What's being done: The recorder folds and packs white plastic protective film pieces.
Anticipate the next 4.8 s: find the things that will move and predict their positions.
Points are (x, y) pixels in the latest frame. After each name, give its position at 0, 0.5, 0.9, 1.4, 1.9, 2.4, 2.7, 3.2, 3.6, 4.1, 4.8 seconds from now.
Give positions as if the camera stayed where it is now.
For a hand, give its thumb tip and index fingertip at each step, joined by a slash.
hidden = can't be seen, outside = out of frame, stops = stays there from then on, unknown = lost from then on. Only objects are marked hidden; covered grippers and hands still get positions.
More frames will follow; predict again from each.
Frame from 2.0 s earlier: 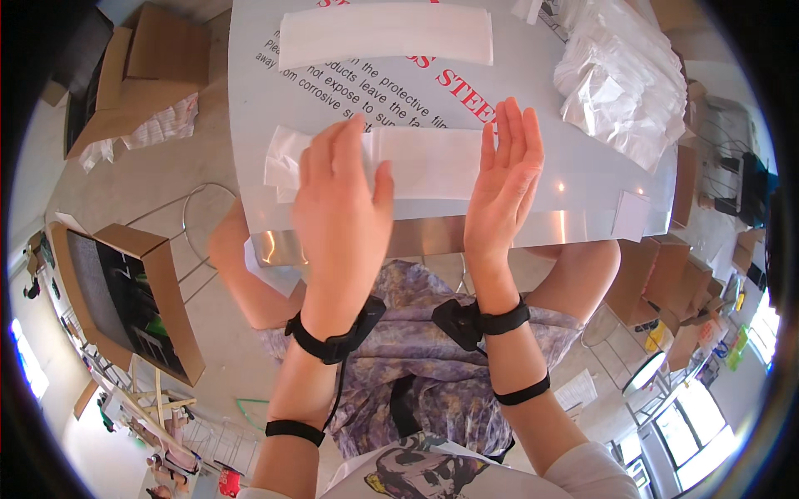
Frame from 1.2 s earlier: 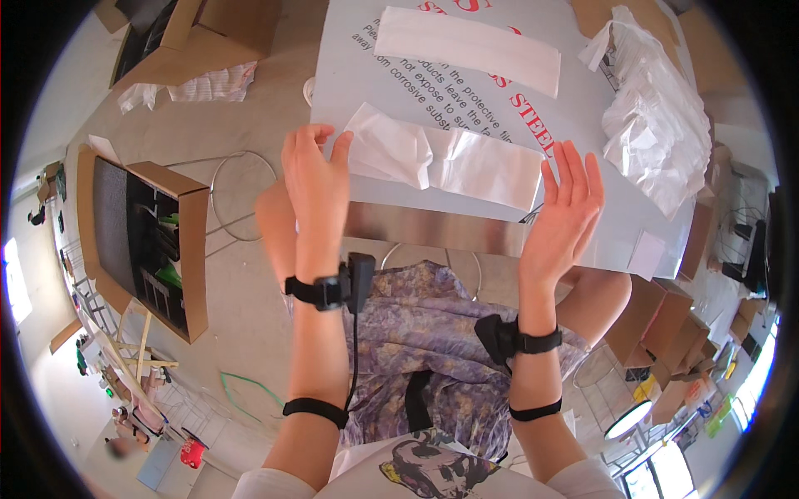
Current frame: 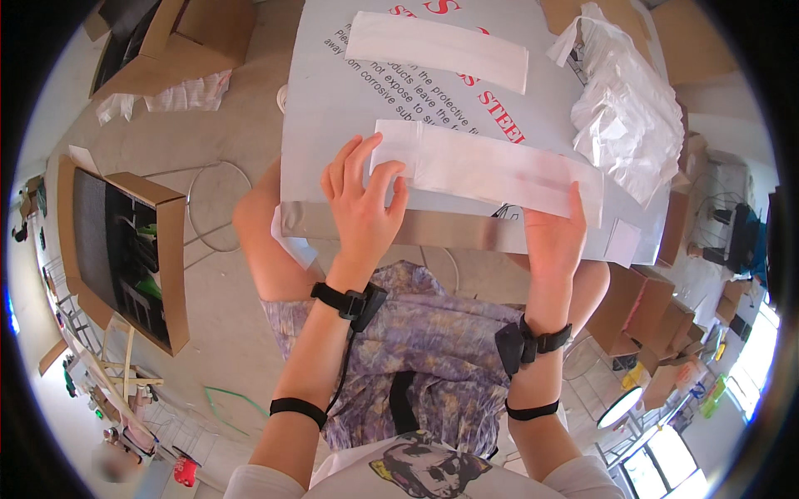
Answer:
white plastic film strip: (484, 170) (475, 172) (478, 174) (478, 172) (510, 178) (416, 157) (411, 159) (451, 163) (472, 166) stops
left hand: (395, 182)/(399, 166) (382, 180)/(394, 175) (383, 182)/(395, 176) (384, 179)/(396, 169) (385, 181)/(395, 171) (348, 160)/(337, 153) (354, 153)/(332, 148) (420, 158)/(401, 136) (414, 197)/(396, 155) (443, 206)/(441, 151) (427, 194)/(412, 113)
right hand: (579, 184)/(560, 156) (562, 187)/(547, 166) (563, 189)/(551, 168) (564, 187)/(557, 167) (450, 121)/(482, 83) (432, 116)/(461, 84) (425, 124)/(455, 88) (458, 142)/(495, 122) (490, 169)/(522, 144) (488, 174)/(527, 149) (489, 177)/(527, 151)

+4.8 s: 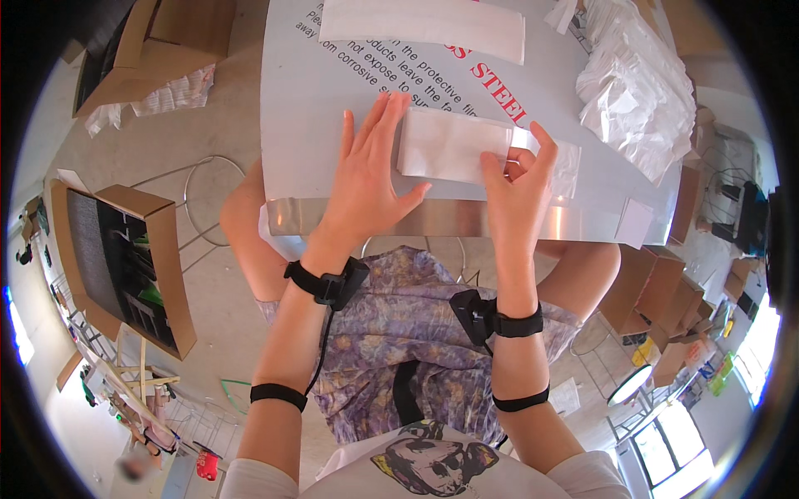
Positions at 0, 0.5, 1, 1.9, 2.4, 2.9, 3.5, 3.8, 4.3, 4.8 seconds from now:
white plastic film strip: (464, 147) (466, 148) (469, 149) (481, 151) (473, 149) (479, 149) (447, 143) (507, 162) stops
left hand: (422, 179)/(396, 94) (407, 166)/(401, 92) (402, 138)/(389, 92) (425, 161)/(405, 91) (408, 175)/(429, 84) (431, 164)/(433, 89) (446, 169)/(429, 109) (350, 38)/(320, 28) (340, 29)/(327, 34) (344, 44)/(337, 43)
right hand: (488, 158)/(529, 127) (488, 159)/(529, 128) (487, 157)/(530, 127) (491, 157)/(551, 115) (476, 184)/(497, 97) (472, 148)/(514, 91) (532, 129)/(489, 96) (558, 149)/(512, 107) (581, 283)/(560, 239) (566, 316)/(549, 273)

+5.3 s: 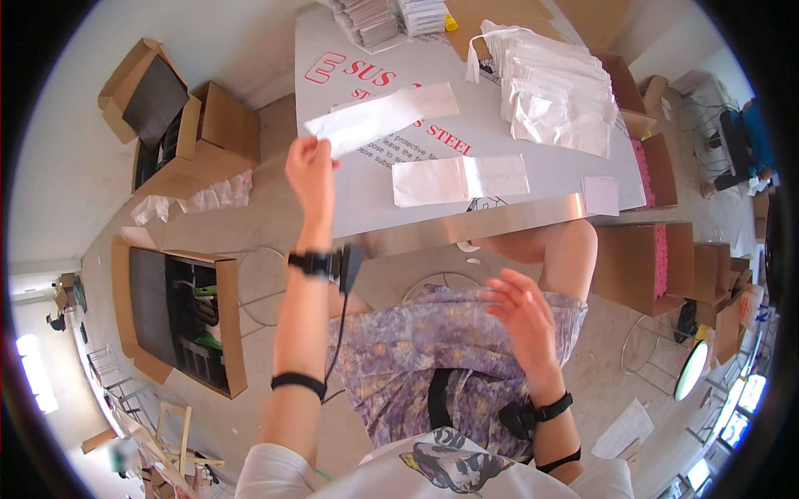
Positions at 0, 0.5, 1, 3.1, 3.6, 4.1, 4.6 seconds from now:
white plastic film strip: (382, 117) (361, 332) (397, 356) (387, 175) (386, 182) (386, 196) (396, 187)
left hand: (324, 140)/(323, 142) (314, 390)/(298, 380) (392, 368)/(364, 354) (351, 197)/(324, 186) (338, 167)/(323, 158) (318, 194)/(303, 194) (339, 197)/(314, 184)
right hand: (527, 294)/(505, 270) (371, 303)/(363, 290) (426, 350)/(416, 301) (450, 189)/(449, 185) (439, 203)/(459, 179) (457, 193)/(470, 176) (467, 185)/(482, 159)

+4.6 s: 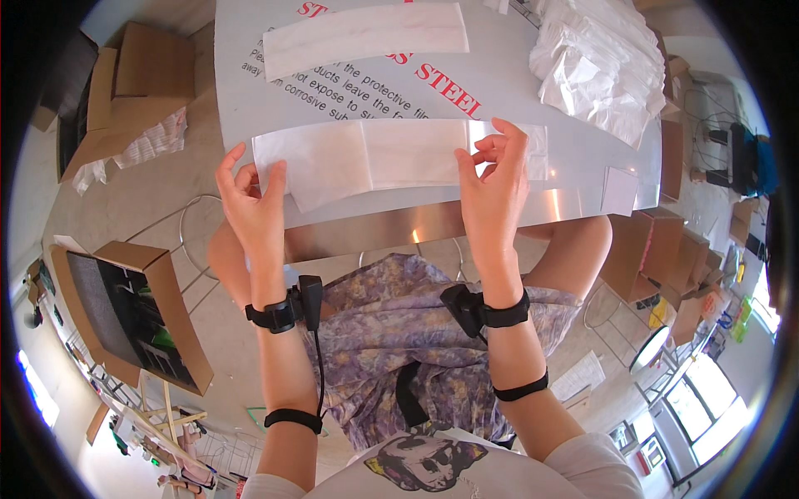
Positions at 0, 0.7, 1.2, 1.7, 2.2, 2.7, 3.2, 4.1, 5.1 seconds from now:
white plastic film strip: (479, 137) (479, 137) (479, 137) (479, 137) (480, 149) (482, 148) (494, 153) (425, 158) (493, 153)
white plastic film strip: (362, 156) (365, 159) (366, 159) (324, 165) (309, 161) stops
left hand: (281, 165)/(245, 148) (281, 179)/(248, 153) (282, 172)/(250, 143) (411, 199)/(420, 117) (432, 183)/(447, 104) (432, 180)/(446, 104) (448, 171)/(459, 153) (387, 146)/(376, 144) (457, 185)/(463, 136)
right hand: (464, 156)/(493, 125) (466, 158)/(496, 125) (468, 159)/(496, 126) (526, 162)/(556, 144) (530, 162)/(549, 160) (530, 160)/(540, 165) (545, 163)/(562, 153) (558, 160)/(541, 116) (540, 169)/(530, 146)

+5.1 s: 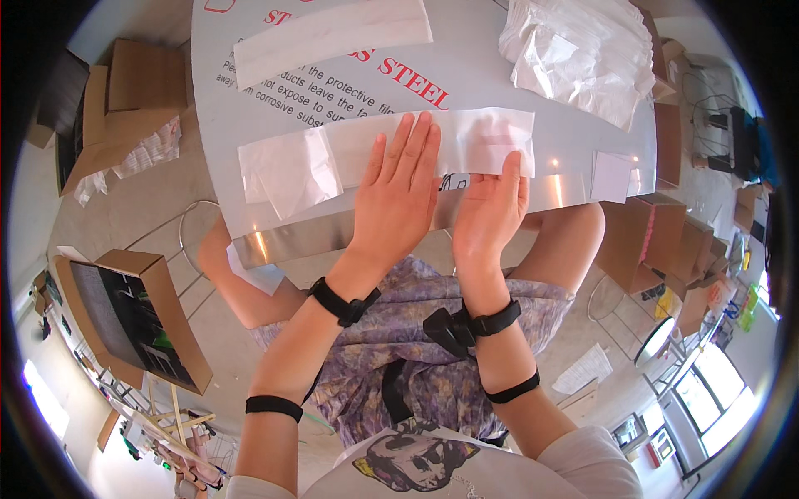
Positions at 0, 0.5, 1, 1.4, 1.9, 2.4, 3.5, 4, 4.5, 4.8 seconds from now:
white plastic film strip: (459, 141) (454, 140) (374, 142) (386, 142) (382, 145) (396, 144) (386, 144) (380, 145) (373, 147) (369, 147)
left hand: (432, 177)/(432, 127) (440, 181)/(426, 128) (367, 138)/(362, 131) (366, 152)/(362, 152) (366, 151)/(364, 163) (382, 138)/(376, 150) (344, 150)/(332, 159) (347, 155)/(330, 159) (347, 159)/(328, 164) (338, 169)/(311, 142)
right hand: (517, 155)/(507, 132) (473, 171)/(468, 132) (362, 210)/(418, 123) unknown

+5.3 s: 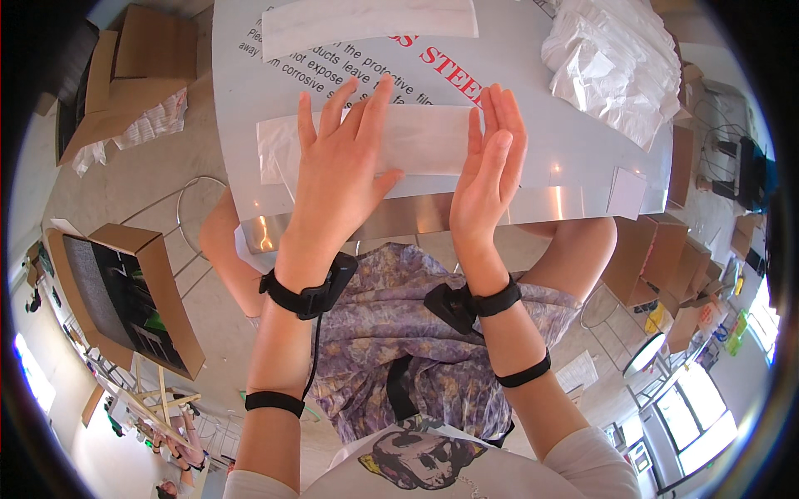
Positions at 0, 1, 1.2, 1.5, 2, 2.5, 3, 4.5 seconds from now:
white plastic film strip: (282, 150) (327, 151) (297, 153) (259, 160) (419, 137) (441, 134) (445, 139) (372, 147)
left hand: (388, 170)/(389, 81) (250, 192)/(252, 205) (200, 187)/(206, 191) (268, 159)/(262, 164) (355, 178)/(333, 128) (342, 163)/(349, 153) (344, 165)/(352, 161) (316, 142)/(308, 137)
right hand: (508, 134)/(507, 93) (374, 106)/(377, 69) (374, 104)/(377, 69) (362, 158)/(371, 85) (526, 129)/(514, 103) (540, 146)/(544, 126) (539, 153)/(542, 134) (385, 99)/(428, 57)

